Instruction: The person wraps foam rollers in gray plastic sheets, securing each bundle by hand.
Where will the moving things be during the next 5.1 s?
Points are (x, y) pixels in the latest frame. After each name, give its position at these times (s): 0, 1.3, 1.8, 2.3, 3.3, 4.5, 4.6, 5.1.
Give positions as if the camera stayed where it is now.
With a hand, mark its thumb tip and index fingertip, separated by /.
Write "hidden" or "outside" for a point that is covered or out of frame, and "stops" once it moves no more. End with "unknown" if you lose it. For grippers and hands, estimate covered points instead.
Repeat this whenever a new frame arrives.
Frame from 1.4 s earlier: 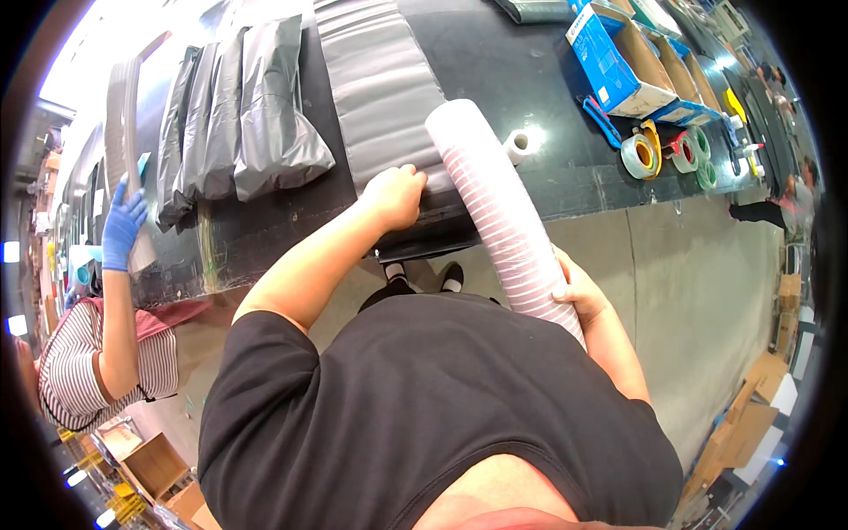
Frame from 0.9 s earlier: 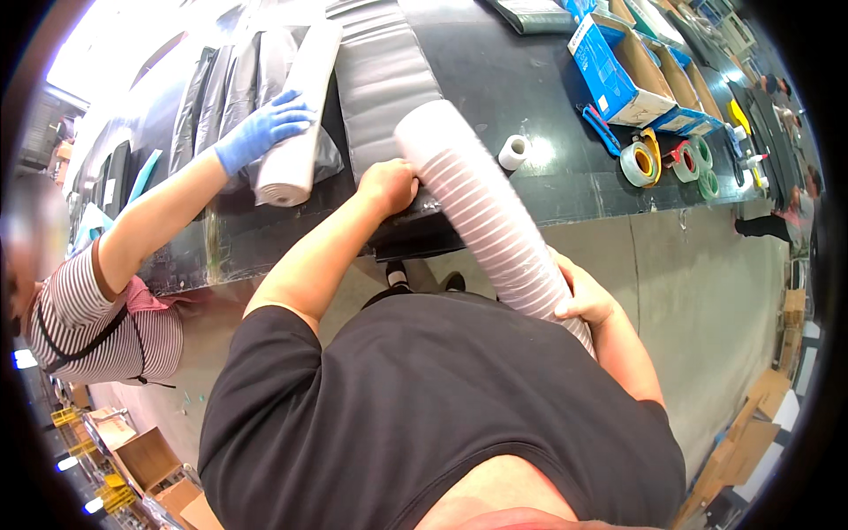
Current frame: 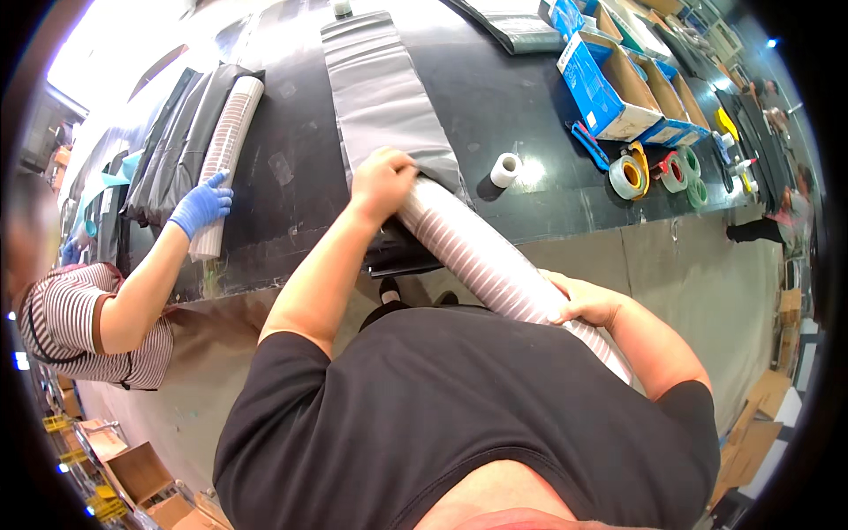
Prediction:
pink and white striped wrapped roll: (497, 272) (406, 211) hidden hidden hidden hidden hidden hidden
gray plastic mailer bag: (391, 117) (381, 67) (391, 156) (387, 143) (401, 154) (404, 200) (409, 207) (399, 198)
left hand: (412, 167)/(411, 163) (352, 162)/(341, 147) (371, 294)/(369, 289) (366, 238)/(363, 233) (366, 183)/(380, 195) (403, 336)/(402, 330) (402, 336)/(405, 327) (389, 329)/(393, 324)
right hand: (552, 327)/(524, 277) (396, 120)/(402, 131) (467, 277)/(472, 271) (467, 284)/(467, 277) (448, 201)/(448, 204) (401, 324)/(402, 315) (405, 330)/(408, 322) (395, 319)/(393, 304)

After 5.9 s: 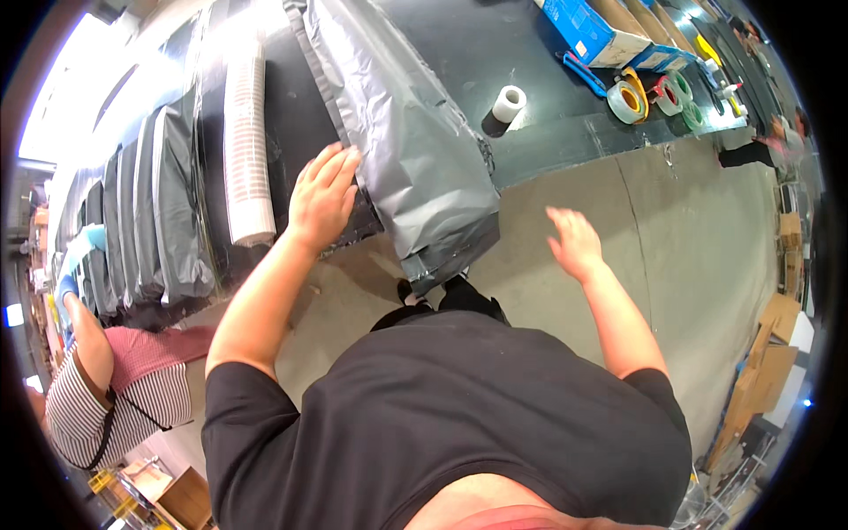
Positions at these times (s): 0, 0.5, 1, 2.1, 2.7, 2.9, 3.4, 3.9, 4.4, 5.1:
pink and white striped wrapped roll: (246, 139) (246, 139) (246, 139) (246, 139) (225, 142) (211, 174) (185, 166) (508, 117) (518, 193) (487, 201)
gray plastic mailer bag: (411, 139) (394, 111) (395, 111) (343, 38) (325, 84) (285, 119) (220, 166) stops
gray plastic mailer bag: hidden hidden hidden hidden (267, 26) (267, 26) (267, 26) (378, 83) stops
left hand: (350, 188)/(357, 155) (381, 153)/(405, 131) (374, 163)/(398, 139) (337, 48)/(322, 53) (252, 152)/(221, 134) (217, 176)/(200, 172) (191, 185)/(184, 163) (424, 143)/(419, 121) (402, 146)/(402, 143) (399, 140)/(400, 136)
right hand: (552, 244)/(552, 212) (497, 190)/(469, 166) (494, 173)/(452, 158) (346, 56)/(365, 32) (321, 83)/(336, 74) (281, 128)/(303, 102) (202, 140)/(205, 140) (537, 137)/(510, 113) (551, 232)/(527, 208) (576, 278)/(536, 238)

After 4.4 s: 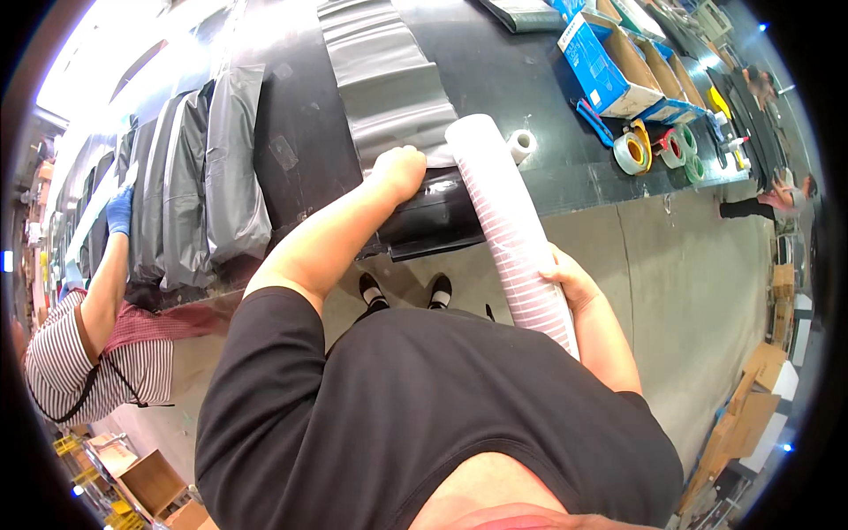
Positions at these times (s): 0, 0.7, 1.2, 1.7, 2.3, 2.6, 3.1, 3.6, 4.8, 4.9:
pink and white striped wrapped roll: (514, 232) (485, 237) (502, 250) (495, 206) (399, 190) (396, 211) hidden hidden hidden hidden
gray plastic mailer bag: (395, 106) (395, 110) (389, 93) (385, 82) (386, 67) (393, 96) (386, 100) (392, 129) (398, 185) (397, 186)
left hand: (411, 174)/(411, 170) (409, 167)/(410, 163) (420, 157)/(428, 137) (420, 166)/(413, 148) (366, 121)/(360, 117) (359, 172)/(366, 167) (387, 223)/(389, 218) (365, 161)/(371, 171) (396, 305)/(397, 299) (393, 303)/(393, 298)
right hand: (540, 271)/(522, 246) (559, 316)/(526, 275) (547, 308)/(534, 250) (498, 252)/(526, 181) (417, 98)/(425, 106) (429, 164)/(436, 162) (447, 204)/(447, 202) (430, 150)/(454, 137) (394, 297)/(393, 287) (395, 298)/(396, 289)

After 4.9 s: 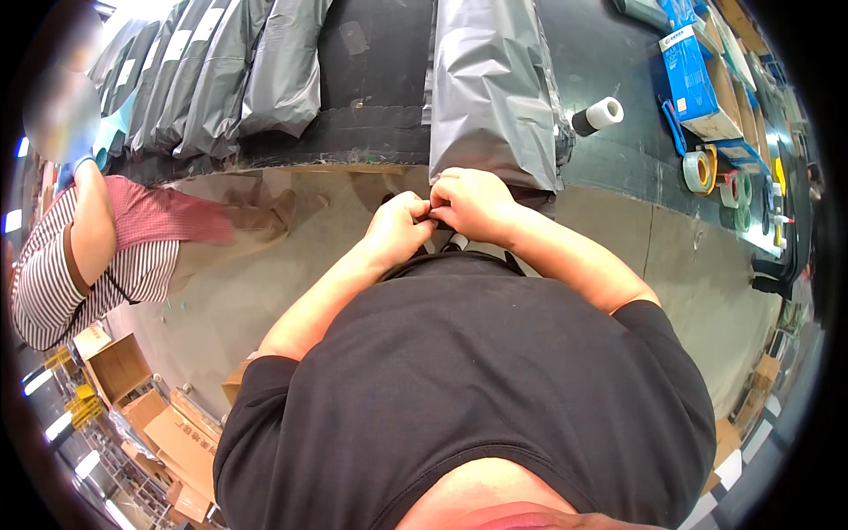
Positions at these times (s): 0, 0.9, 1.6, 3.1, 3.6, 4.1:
gray plastic mailer bag: (490, 93) (510, 39) (505, 0) outside outside outside
stack of flat gray mailer bags: (556, 106) (556, 106) (556, 106) (556, 106) (556, 106) (472, 1)
left hand: (432, 223)/(434, 218) (437, 88)/(478, 73) (445, 71)/(460, 69) (449, 10)/outside (397, 81)/(390, 35) (424, 103)/(435, 66)
right hand: (439, 217)/(442, 208) (547, 107)/(522, 84) (561, 111)/(529, 68) outside/(448, 13) (513, 94)/(562, 90) (532, 80)/(525, 88)

